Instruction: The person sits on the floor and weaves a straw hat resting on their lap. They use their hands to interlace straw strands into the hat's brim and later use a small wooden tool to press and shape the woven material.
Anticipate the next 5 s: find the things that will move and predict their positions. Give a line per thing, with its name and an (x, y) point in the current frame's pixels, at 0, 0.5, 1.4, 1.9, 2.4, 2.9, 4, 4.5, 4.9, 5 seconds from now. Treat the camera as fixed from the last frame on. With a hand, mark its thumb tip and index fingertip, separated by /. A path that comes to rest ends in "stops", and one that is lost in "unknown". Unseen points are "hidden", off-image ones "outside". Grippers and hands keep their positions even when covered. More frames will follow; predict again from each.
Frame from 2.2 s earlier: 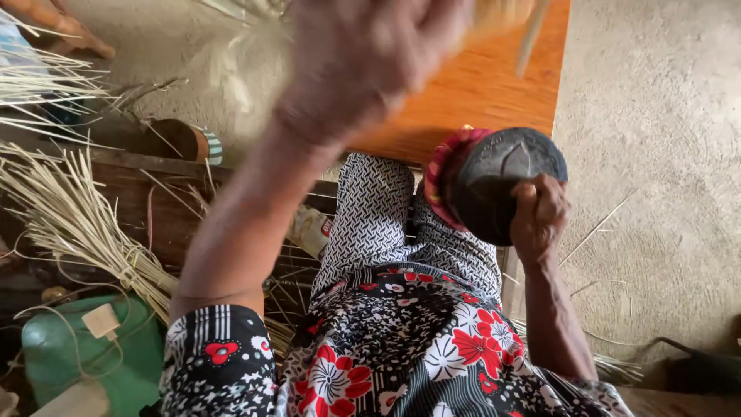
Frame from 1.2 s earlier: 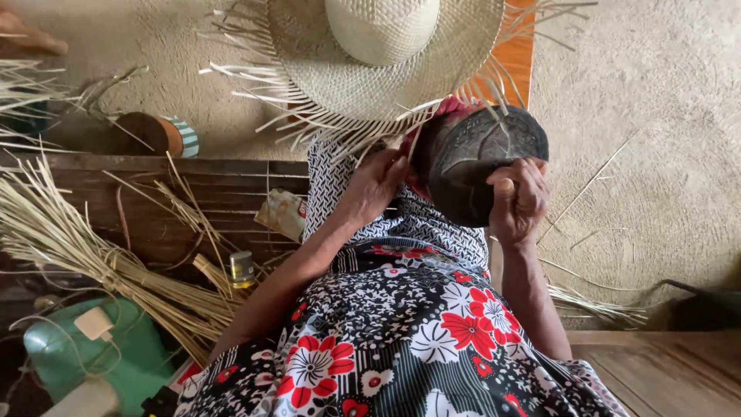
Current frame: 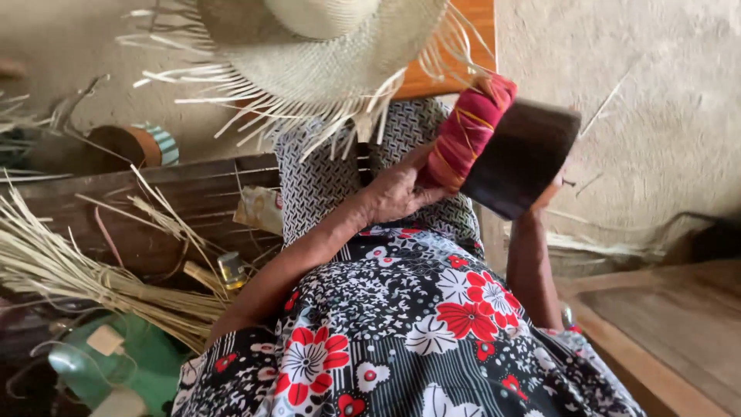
dark round wooden hat mold: (521, 156) (495, 155) (586, 190) (549, 191) (508, 186) (508, 149) hidden hidden hidden hidden
red cloth-wrapped ring: (469, 131) (434, 122) (540, 149) (519, 162) (469, 103) (469, 103) (469, 103) (469, 103) (469, 103) hidden
left hand: (447, 190)/(446, 134) (434, 175)/(429, 134) (466, 185)/(482, 153) (452, 191)/(457, 154) (399, 179)/(403, 140) (361, 153)/(352, 130) (348, 171)/(352, 157) (294, 187)/(312, 176) (304, 204)/(311, 190) (313, 201)/(318, 186)
right hand: (552, 154)/(568, 124) (548, 147)/(574, 112) (587, 166)/(616, 149) (575, 195)/(595, 189) (535, 198)/(555, 194) (535, 151)/(560, 149) (493, 78)/(518, 65) (472, 65)/(483, 43) (488, 74)/(481, 67) (482, 101)/(491, 91)

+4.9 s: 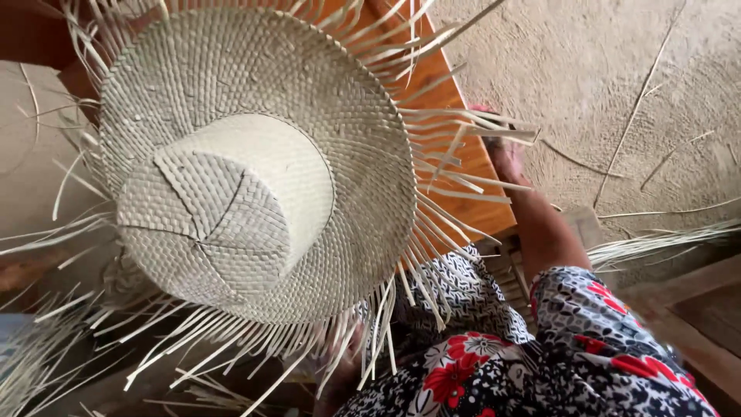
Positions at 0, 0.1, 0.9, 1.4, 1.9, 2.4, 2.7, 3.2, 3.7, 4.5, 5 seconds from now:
woven straw hat: (249, 174) (249, 174) (249, 174) (319, 174) (319, 174) (320, 176) (316, 167) (307, 164) (301, 173) (284, 159) (286, 163)
left hand: (339, 358)/(341, 349) (347, 359)/(346, 349) outside (410, 314)/(400, 293) (413, 308)/(405, 277) (365, 326)/(365, 330) (402, 296)/(411, 265) (386, 313)/(378, 282) (399, 302)/(391, 287) (382, 292)/(369, 289) (390, 280)/(390, 250)
right hand: (493, 127)/(481, 114) (495, 145)/(502, 130) (364, 280)/(332, 226) (424, 231)/(409, 219) (334, 173)/(317, 110) (418, 161)/(435, 124) (405, 200)/(362, 168) (317, 145)/(300, 81) (374, 211)/(355, 182) (368, 155)/(396, 102) (343, 212)/(304, 182)

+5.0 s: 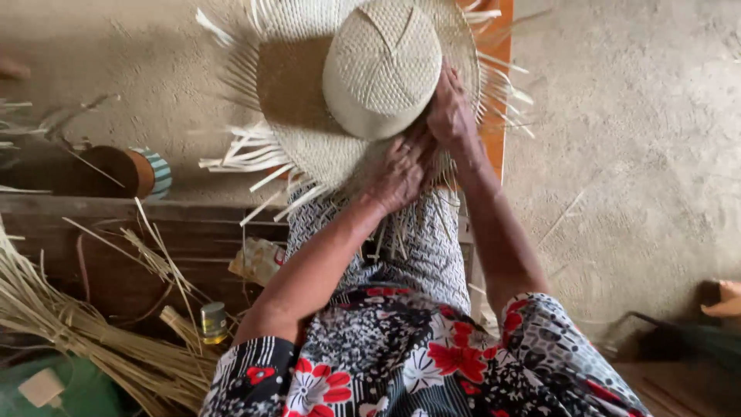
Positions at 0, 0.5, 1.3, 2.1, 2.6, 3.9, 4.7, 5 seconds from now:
woven straw hat: (375, 75) (387, 69) (387, 77) (388, 83) (393, 73) stops
left hand: (426, 167)/(439, 145) (405, 165)/(422, 141) (436, 179)/(445, 146) (418, 182)/(428, 164) (428, 180)/(436, 154) (409, 172)/(415, 143) (433, 180)/(442, 142) (408, 174)/(412, 151)
right hand: (435, 94)/(429, 58) (454, 30)/(492, 12) (432, 63)/(440, 13) (441, 119)/(440, 84) (450, 35)/outside (458, 75)/(493, 56) (449, 20)/outside (482, 59)/(515, 49)

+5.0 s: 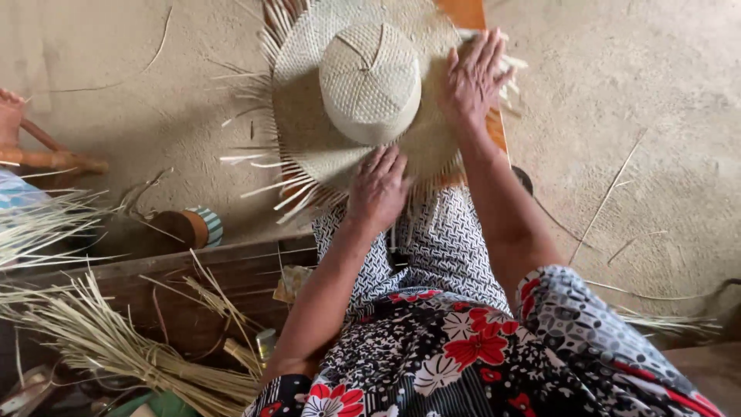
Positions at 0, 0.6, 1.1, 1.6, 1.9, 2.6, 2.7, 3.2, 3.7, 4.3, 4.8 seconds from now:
woven straw hat: (370, 88) (364, 109) (370, 106) (369, 114) (369, 113) (381, 97) (378, 97) (373, 90) (359, 116) (361, 96) (370, 102)
left hand: (408, 175)/(407, 152) (439, 182)/(437, 148) (434, 184)/(437, 151) (432, 192)/(438, 160) (436, 191)/(443, 159) (416, 195)/(424, 170) (417, 198)/(429, 169) (419, 188)/(411, 167) (433, 184)/(432, 155) (413, 176)/(414, 153) (412, 196)/(423, 168)
right hand: (454, 51)/(487, 32) (412, 81)/(402, 45) (440, 68)/(482, 46) (395, 74)/(388, 44) (396, 54)/(405, 11) (440, 120)/(436, 86) (438, 110)/(443, 75) (449, 79)/(484, 54) (426, 118)/(414, 84) (420, 57)/(459, 29) (429, 100)/(424, 67)

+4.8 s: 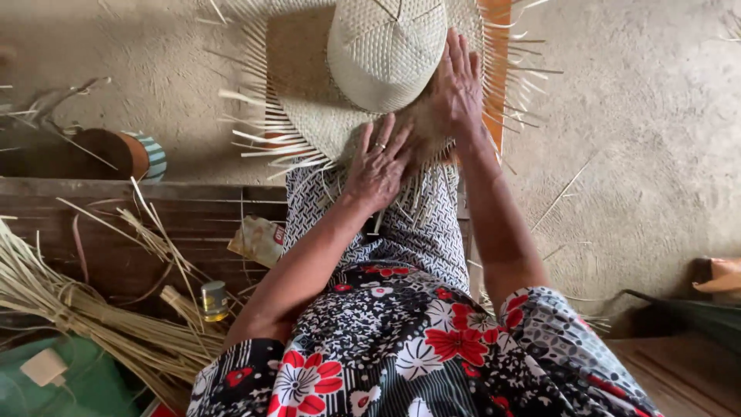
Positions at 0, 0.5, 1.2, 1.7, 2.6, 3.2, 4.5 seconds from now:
woven straw hat: (381, 56) (388, 61) (399, 88) (391, 79) (402, 87) stops
left hand: (404, 168)/(422, 141) (404, 179)/(406, 135) (262, 204)/(254, 202) (300, 128)/(304, 139) (298, 101)/(294, 104) (293, 105)/(287, 102) (281, 96)/(282, 101)
right hand: (443, 69)/(446, 32) (465, 18)/outside (436, 136)/(444, 107) (423, 137)/(433, 105) (420, 113)/(450, 76) (416, 110)/(449, 77) (414, 109)/(446, 74)

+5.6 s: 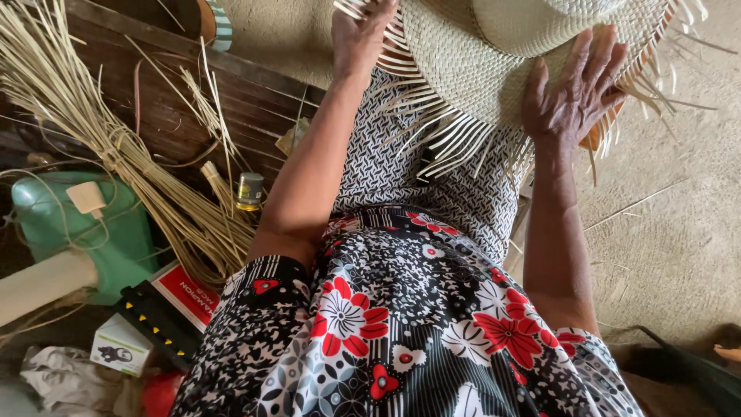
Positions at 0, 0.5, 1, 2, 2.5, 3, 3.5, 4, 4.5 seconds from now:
woven straw hat: (533, 29) (533, 32) (532, 30) (533, 32) (537, 13) outside outside outside outside
left hand: (396, 1)/(390, 2) (402, 4)/outside (400, 22)/(395, 13) (402, 22)/(392, 13) (381, 11)/(374, 8) (442, 18)/outside (498, 51)/outside (495, 51)/outside (309, 26)/(286, 10)
right hand: (540, 58)/(594, 26) (541, 58)/(594, 28) (541, 58)/(595, 26) (542, 59)/(595, 27) (542, 58)/(596, 24) (541, 61)/(595, 27) (542, 68)/(593, 34) stops

